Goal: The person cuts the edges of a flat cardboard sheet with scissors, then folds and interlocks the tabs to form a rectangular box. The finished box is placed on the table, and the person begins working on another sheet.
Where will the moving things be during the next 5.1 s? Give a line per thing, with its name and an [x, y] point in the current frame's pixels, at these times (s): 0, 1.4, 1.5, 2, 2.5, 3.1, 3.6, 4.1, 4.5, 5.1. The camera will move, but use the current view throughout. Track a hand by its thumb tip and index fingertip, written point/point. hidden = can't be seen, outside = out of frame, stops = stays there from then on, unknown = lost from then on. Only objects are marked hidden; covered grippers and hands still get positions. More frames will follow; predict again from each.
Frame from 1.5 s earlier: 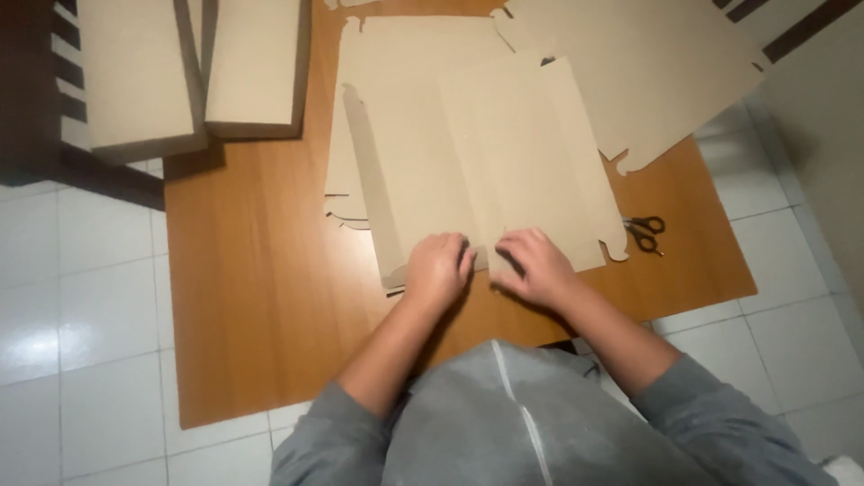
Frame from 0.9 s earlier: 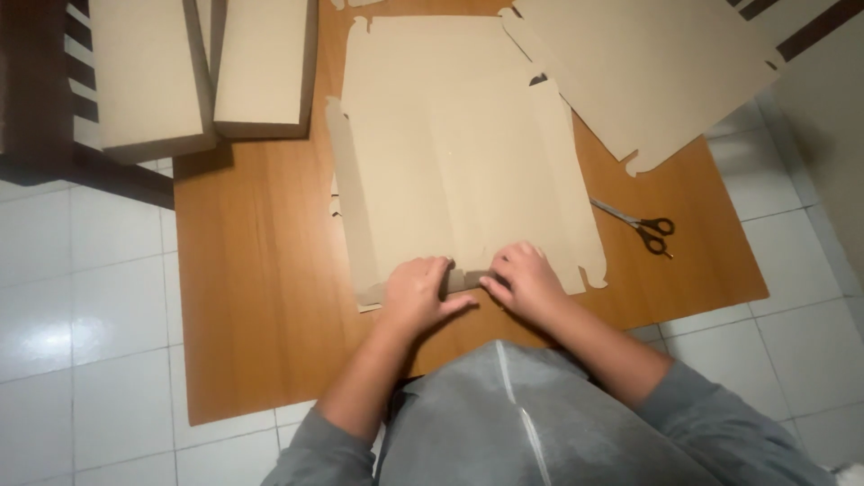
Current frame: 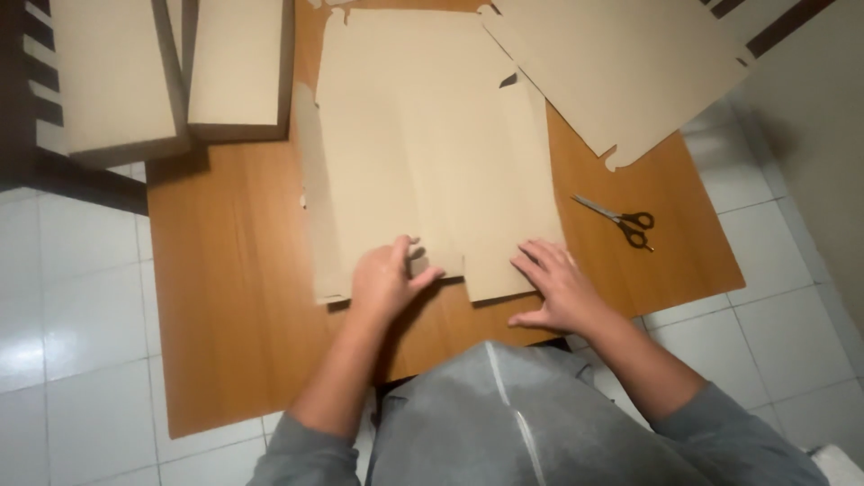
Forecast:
cardboard sheet folded into a box: [435, 192] [414, 183] [411, 183] [404, 184] [399, 186] [453, 195] [493, 142] [458, 156] [450, 172] [451, 174]
left hand: [438, 269]/[413, 242] [467, 270]/[476, 257] [468, 266]/[472, 258] [485, 254]/[467, 261] [486, 255]/[469, 260] [474, 285]/[453, 293] [476, 269]/[479, 230] [395, 249]/[409, 229] [344, 224]/[351, 210] [407, 278]/[380, 282]
right hand: [512, 317]/[517, 258] [531, 259]/[535, 250] [548, 266]/[540, 256] [528, 304]/[529, 272] [521, 265]/[537, 245] [553, 202]/[547, 206] [487, 309]/[470, 277] [534, 275]/[537, 225] [483, 278]/[473, 268] [434, 268]/[459, 260]

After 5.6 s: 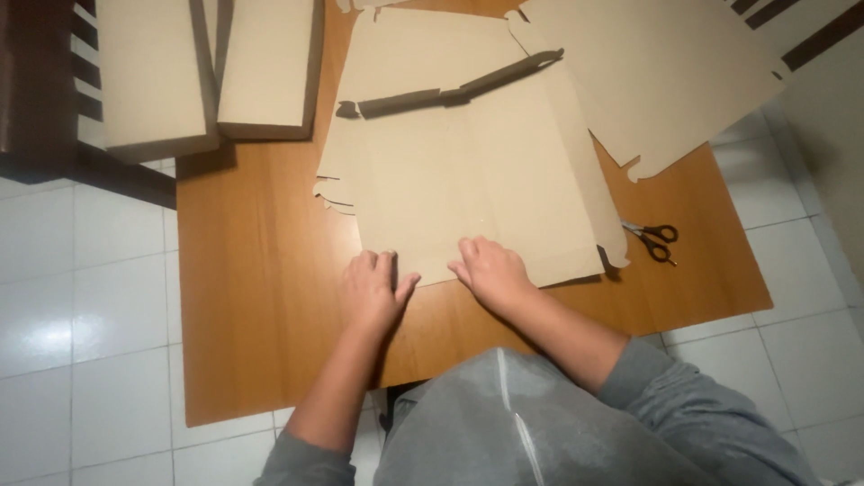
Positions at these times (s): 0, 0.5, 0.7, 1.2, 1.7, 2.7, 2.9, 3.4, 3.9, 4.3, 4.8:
cardboard sheet folded into a box: [470, 182] [474, 180] [466, 186] [459, 195] [454, 195] [443, 190] [437, 191] [434, 187] [430, 189] [428, 187] [421, 185]
left hand: [417, 276]/[392, 257] [464, 264]/[455, 249] [455, 257]/[444, 247] [478, 280]/[449, 256] [465, 279]/[437, 256] [503, 271]/[489, 253] [499, 269]/[485, 247] [483, 258]/[472, 237] [478, 258]/[469, 241] [510, 264]/[509, 248] [502, 261]/[503, 243]
right hand: [452, 266]/[466, 252] [488, 254]/[483, 240] [495, 312]/[495, 268] [481, 277]/[494, 254] [516, 290]/[532, 248] [518, 264]/[540, 248] [532, 259]/[551, 246] [563, 289]/[556, 261] [545, 269]/[558, 267] [553, 275]/[558, 270] [538, 267]/[543, 262]

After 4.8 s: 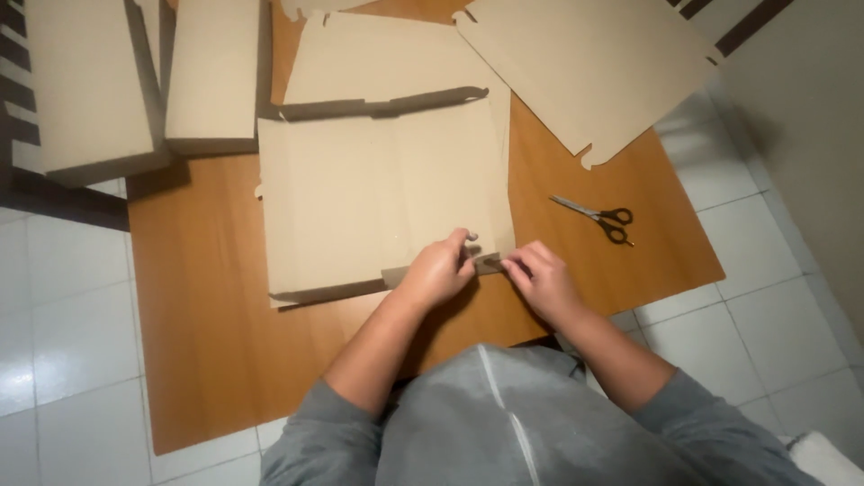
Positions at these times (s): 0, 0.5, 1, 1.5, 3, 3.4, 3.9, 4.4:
cardboard sheet folded into a box: [385, 192] [384, 194] [394, 204] [420, 205] [408, 161] [435, 168] [411, 172] [387, 163]
left hand: [470, 261]/[470, 243] [471, 267]/[472, 244] [452, 272]/[445, 250] [408, 341]/[413, 299] [460, 260]/[449, 255] [381, 275]/[381, 276] [456, 301]/[453, 273] [445, 254]/[441, 256]
right hand: [506, 264]/[510, 259] [496, 270]/[504, 266] [521, 268]/[522, 260] [478, 290]/[465, 266] [493, 264]/[500, 258] [554, 247]/[547, 238] [483, 298]/[486, 270] [493, 266]/[500, 260]

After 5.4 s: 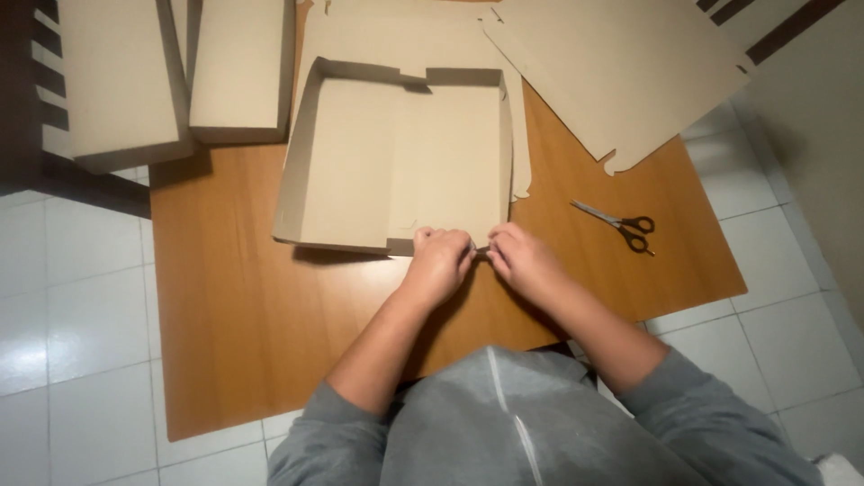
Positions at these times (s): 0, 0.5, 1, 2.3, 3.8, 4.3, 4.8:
cardboard sheet folded into a box: [401, 159] [430, 166] [441, 165] [425, 146] [418, 206] [441, 253] [468, 287]
left hand: [471, 251]/[466, 255] [410, 251]/[404, 235] [428, 282]/[435, 276] [445, 263]/[446, 261] [293, 194]/[264, 166] [322, 229]/[299, 202] [351, 314]/[349, 269]
right hand: [488, 253]/[495, 246] [560, 212]/[553, 205] [466, 317]/[459, 300] [463, 271]/[473, 267] [536, 186]/[547, 167] [520, 210]/[538, 205] [567, 210]/[556, 206]

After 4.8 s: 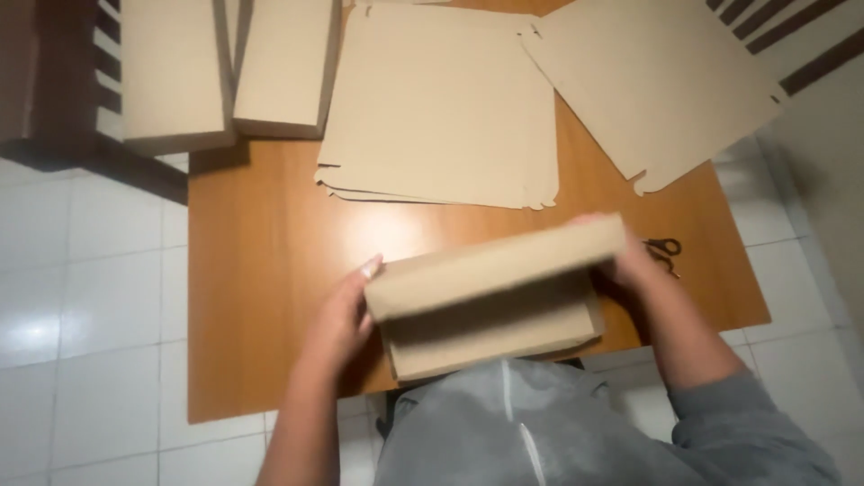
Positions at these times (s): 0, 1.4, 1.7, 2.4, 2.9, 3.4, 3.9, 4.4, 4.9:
cardboard sheet folded into a box: [493, 290] [477, 245] [479, 240] [479, 241] [477, 246] [487, 242] [487, 249] [328, 67] [268, 37]
left hand: [377, 306]/[380, 261] [387, 302]/[391, 256] [391, 299]/[399, 262] [388, 272]/[364, 247] [391, 278]/[368, 257] [400, 275]/[396, 264] [390, 267]/[380, 248] [325, 174]/[336, 179] [291, 105]/[312, 128]
right hand: [596, 222]/[586, 218] [580, 286]/[565, 228] [581, 279]/[576, 242] [582, 242]/[587, 227] [580, 230]/[573, 230] [583, 228]/[572, 217] [585, 233]/[581, 210] [567, 223]/[567, 209] [528, 229]/[541, 204]

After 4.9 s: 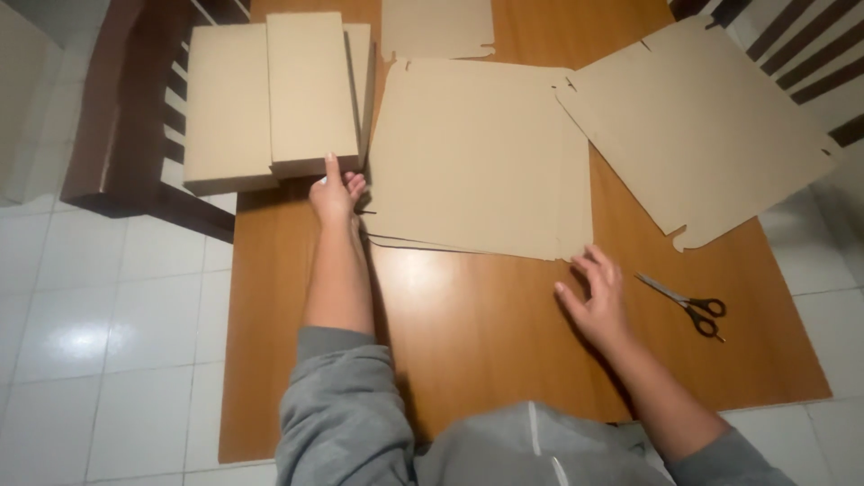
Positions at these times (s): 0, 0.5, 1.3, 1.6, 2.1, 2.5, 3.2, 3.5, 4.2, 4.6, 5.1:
stack of flat cardboard sheets: [479, 158] [492, 156] [500, 225] [508, 224] [492, 228] [491, 227] [474, 238] [403, 252] [499, 235] [485, 215] [486, 195]
single flat cardboard sheet: [695, 128] [695, 128] [695, 128] [695, 128] [693, 120] [691, 117] [649, 174] [542, 227] [505, 228] [488, 215] [477, 207]
left hand: [329, 154]/[347, 174] [387, 212]/[371, 206] [397, 298]/[377, 288] [393, 296]/[376, 288] [380, 299]/[373, 282] [379, 297]/[372, 282] [398, 309]/[392, 295] [403, 314]/[395, 301] [424, 269]/[404, 253] [381, 279]/[367, 247] [368, 286]/[362, 254]
right hand: [559, 285]/[573, 260] [593, 248]/[600, 237] [621, 291]/[633, 267] [630, 284]/[638, 275] [654, 238]/[678, 224] [653, 218]/[659, 216] [570, 254]/[570, 241] [457, 317]/[453, 309] [595, 266]/[610, 246] [640, 234]/[651, 204] [618, 230]/[627, 200]

